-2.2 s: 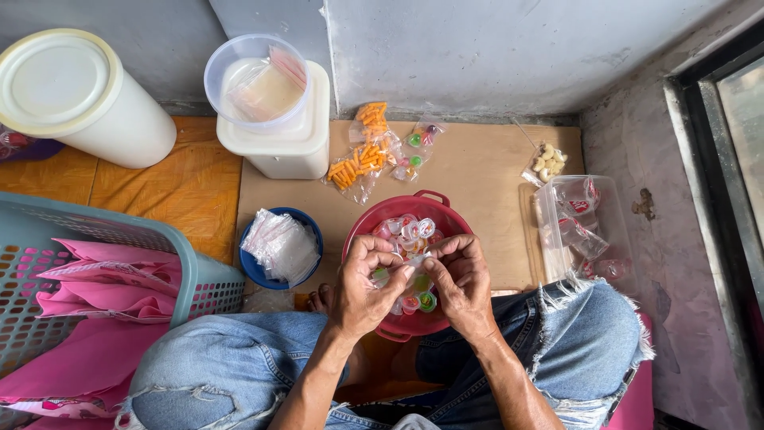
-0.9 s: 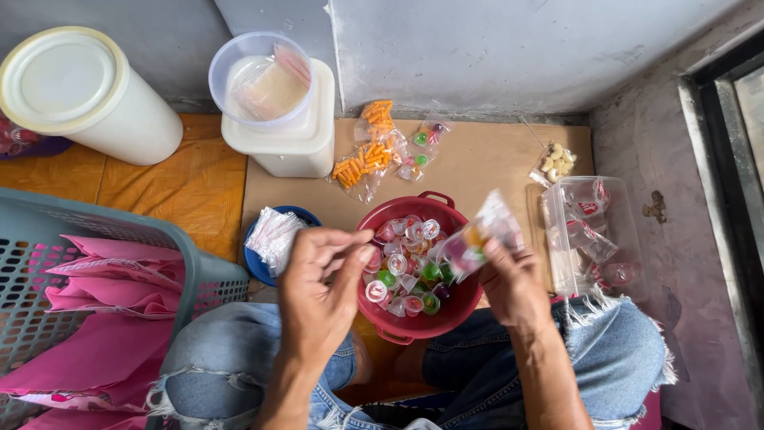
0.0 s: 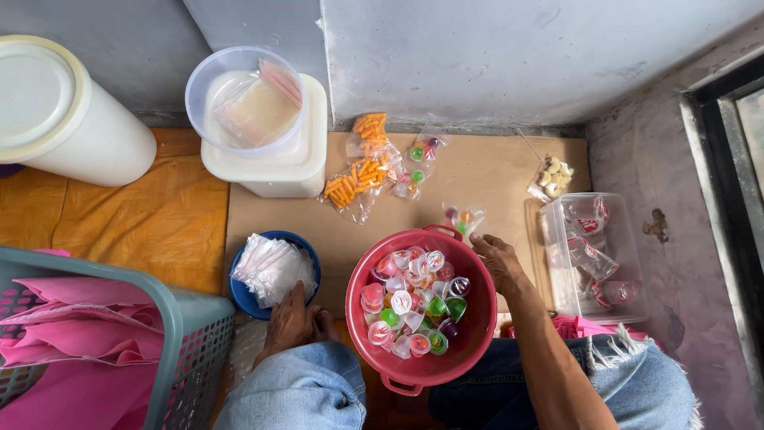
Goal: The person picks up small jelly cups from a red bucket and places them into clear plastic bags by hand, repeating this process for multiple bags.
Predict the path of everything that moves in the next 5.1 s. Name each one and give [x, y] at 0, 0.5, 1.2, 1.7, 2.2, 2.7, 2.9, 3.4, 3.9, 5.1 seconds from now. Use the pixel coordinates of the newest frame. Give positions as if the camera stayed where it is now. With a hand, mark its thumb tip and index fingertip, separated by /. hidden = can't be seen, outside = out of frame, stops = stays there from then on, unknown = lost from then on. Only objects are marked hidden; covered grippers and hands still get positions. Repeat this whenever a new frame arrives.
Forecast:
clear bag of jelly cups: [463, 222] [448, 188] stops
clear plastic zip bag: hidden hidden [264, 274] [362, 334] [450, 305] [357, 279] [351, 278] [382, 291] [371, 283] [390, 285]
red jelly cup: hidden hidden hidden hidden hidden hidden hidden hidden [372, 278] [397, 279]
green jelly cup: hidden hidden hidden hidden hidden hidden hidden [445, 339] hidden [427, 304]
left hand: [316, 305]/[300, 284] [310, 300]/[309, 296] [268, 280]/[266, 278] [336, 311]/[330, 280] [480, 352]/[461, 285] [363, 264]/[362, 266] [355, 262]/[362, 271] [405, 287]/[398, 283] [388, 278]/[382, 276] [414, 287]/[400, 272]
right hand: [477, 234]/[485, 239] [515, 227]/[516, 231] [587, 276]/[579, 267] [446, 371]/[438, 316] [473, 312]/[476, 317] [398, 337]/[390, 322] [395, 337]/[397, 329] [419, 328]/[419, 335] [409, 318]/[410, 307] [418, 316]/[429, 296]

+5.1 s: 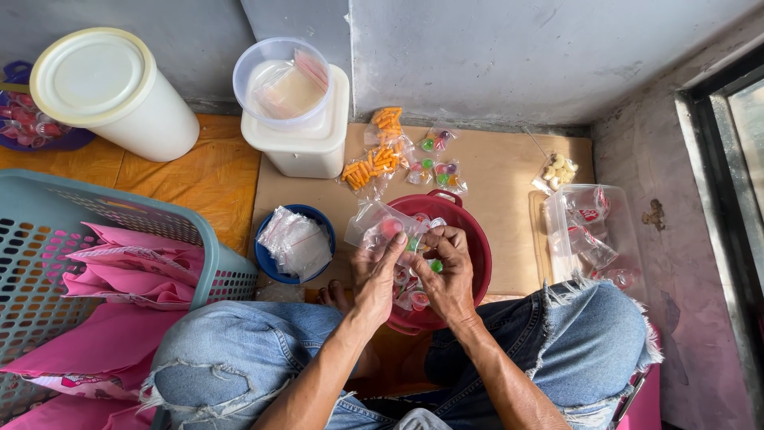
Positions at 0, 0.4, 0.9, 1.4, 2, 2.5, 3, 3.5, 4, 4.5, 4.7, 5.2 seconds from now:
clear plastic zip bag: [382, 229] [391, 234] [382, 235] [378, 234] [380, 235] [389, 235] [380, 230] [360, 226] [362, 228] [380, 232] stops
red jelly cup: [389, 227] [390, 228] [371, 229] [366, 229] [368, 228] [378, 226] [368, 222] [347, 221] [348, 222] [367, 223] stops
green jelly cup: [413, 244] [404, 246] [387, 242] [383, 241] [386, 242] [393, 244] [385, 241] [366, 234] [367, 235] [385, 244] stops
purple jelly cup: hidden hidden hidden hidden [418, 242] [413, 240] [394, 221] [375, 217] [377, 218] [397, 226] stops
orange jelly cup: hidden hidden hidden hidden hidden hidden hidden hidden hidden [421, 245] [419, 247] [402, 244]
left hand: [403, 232]/[393, 223] [384, 227]/[383, 223] [377, 223]/[374, 218] [373, 224]/[370, 220] [376, 225]/[371, 218] [388, 234]/[383, 230] [380, 227]/[372, 223] [361, 221]/[353, 218] [360, 221]/[353, 216] [379, 233]/[371, 229] [383, 237]/[374, 231] [386, 234]/[379, 229]
right hand: [405, 253]/[416, 238] [415, 249]/[418, 242] [449, 253]/[456, 247] [447, 261]/[455, 255] [418, 253]/[429, 245] [419, 248]/[427, 245] [433, 235]/[428, 219] [396, 262]/[400, 264] [395, 277]/[400, 256] [413, 258]/[424, 242] [416, 259]/[420, 242] [413, 249]/[412, 242]

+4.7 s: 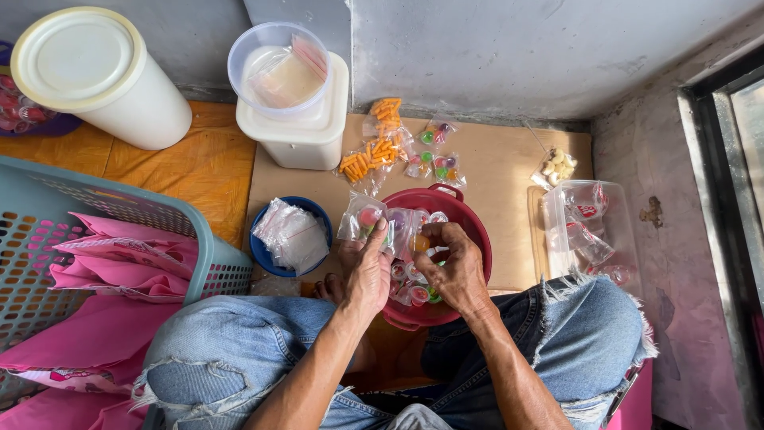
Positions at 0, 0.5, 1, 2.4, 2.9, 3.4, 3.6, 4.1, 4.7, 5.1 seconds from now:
clear plastic zip bag: [380, 227] [384, 228] [390, 230] [431, 249] [425, 245] [426, 245] [429, 245] [419, 254] [416, 253] [413, 253]
red jelly cup: [369, 216] [371, 216] [371, 213] [412, 267] hidden hidden hidden hidden hidden hidden
green jelly cup: [384, 239] [384, 235] [383, 230] [436, 270] [446, 264] [449, 263] [449, 263] hidden hidden hidden
purple jelly cup: [398, 221] [400, 219] [403, 220] [422, 250] [412, 257] [414, 257] [416, 260] hidden hidden hidden
orange jelly cup: [420, 242] [402, 239] [400, 239] hidden [428, 255] [432, 256] [433, 258] [427, 264] [417, 260] [421, 263]
left hand: [382, 231]/[373, 225] [386, 228]/[378, 223] [376, 224]/[378, 222] [407, 235]/[412, 227] [410, 231]/[418, 240] [416, 232]/[422, 245] [419, 235]/[423, 247] [426, 248]/[407, 207] [411, 246]/[396, 220] [416, 248]/[400, 219]
right hand: [416, 255]/[421, 237] [414, 245]/[413, 238] [415, 242]/[411, 243] [447, 229]/[451, 230] [450, 231]/[459, 220] [450, 233]/[461, 220] [446, 235]/[458, 222] [433, 248]/[450, 229] [456, 235]/[470, 222] [424, 248]/[423, 251]

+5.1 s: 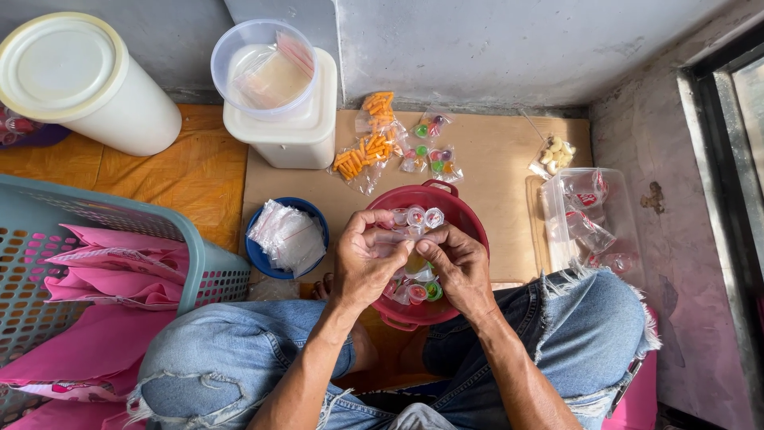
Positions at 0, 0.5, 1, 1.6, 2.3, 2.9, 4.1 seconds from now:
clear plastic zip bag: [406, 251] [412, 251] [411, 253] [404, 253] [470, 211] [470, 202] [444, 157]
left hand: [408, 246]/[392, 216] [394, 241]/[377, 212] [396, 236]/[377, 221] [415, 237]/[392, 224] [411, 229]/[386, 193] [372, 203]/[362, 189] [319, 258]/[309, 243]
right hand: [416, 245]/[416, 248] [431, 238]/[427, 245] [435, 242]/[432, 249] [441, 241]/[425, 255] [462, 221]/[470, 195] [465, 198]/[472, 198] [493, 218]/[498, 204]

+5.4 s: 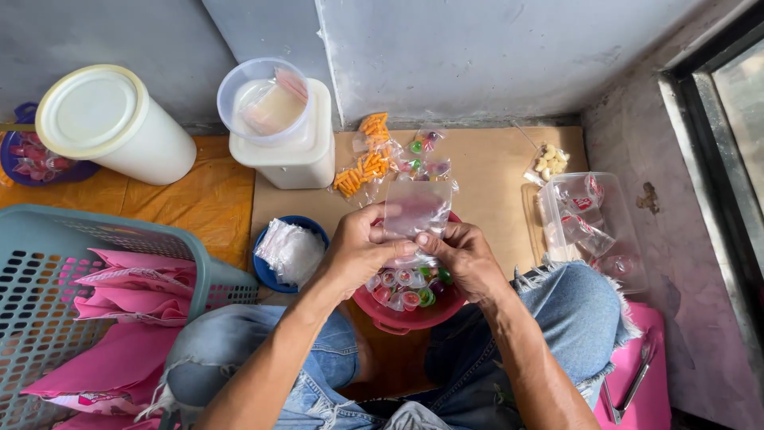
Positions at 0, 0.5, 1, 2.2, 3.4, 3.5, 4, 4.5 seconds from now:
clear plastic zip bag: [417, 215] [353, 215] [338, 215] [373, 221] [373, 218] [375, 218] [382, 213] [392, 224]
red jelly cup: hidden hidden hidden [383, 222] [383, 217] [384, 218] [377, 205] [383, 216]
green jelly cup: hidden hidden hidden hidden [408, 225] [401, 228] [388, 222] [386, 235]
left hand: [417, 246]/[397, 211] [357, 202]/[349, 215] [344, 203]/[340, 213] [397, 225]/[386, 216] [392, 224]/[380, 208] [394, 227]/[383, 210] [397, 226]/[396, 218] [367, 210]/[375, 199]
right hand: [414, 235]/[419, 248] [411, 242]/[413, 235] [368, 259]/[366, 252] [406, 225]/[404, 225] [414, 233]/[414, 218] [409, 235]/[409, 222] [411, 229]/[400, 223] [403, 240]/[398, 232]

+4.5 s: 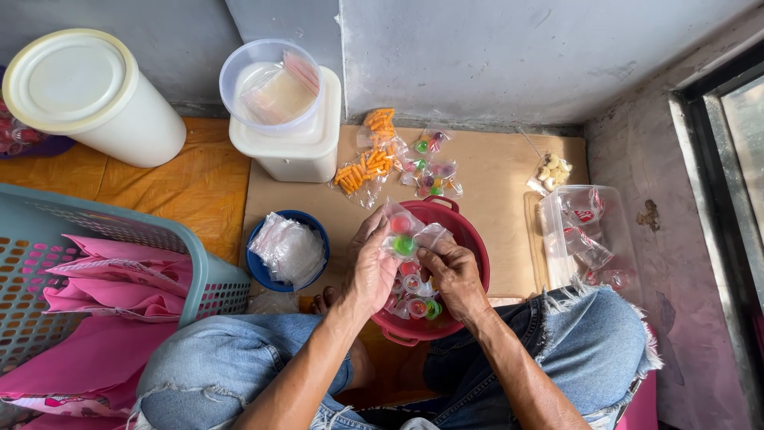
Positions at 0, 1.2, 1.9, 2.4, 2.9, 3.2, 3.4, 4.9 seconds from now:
clear plastic zip bag: [409, 233] [388, 234] [397, 242] [401, 242] [388, 231] [385, 231] [385, 232] [404, 235]
red jelly cup: [400, 223] [369, 222] [373, 228] [378, 233] [367, 220] [362, 221] [363, 222] [382, 230]
green jelly cup: [402, 244] [374, 238] [374, 244] [384, 249] [372, 235] [368, 237] [369, 239] [398, 252]
purple jelly cup: hidden hidden [431, 251] [423, 247] [391, 225] [387, 225] [388, 227] [406, 227]
left hand: [385, 217]/[393, 205] [397, 231]/[356, 207] [405, 235]/[371, 215] [419, 244]/[375, 217] [407, 233]/[364, 208] [402, 233]/[358, 208] [403, 234]/[356, 209] [403, 231]/[384, 221]
right hand: [419, 250]/[414, 241] [445, 285]/[444, 285] [444, 244]/[444, 249] [434, 239]/[436, 244] [434, 248]/[431, 246] [424, 282]/[415, 280] [429, 268]/[426, 271] [431, 244]/[428, 247]

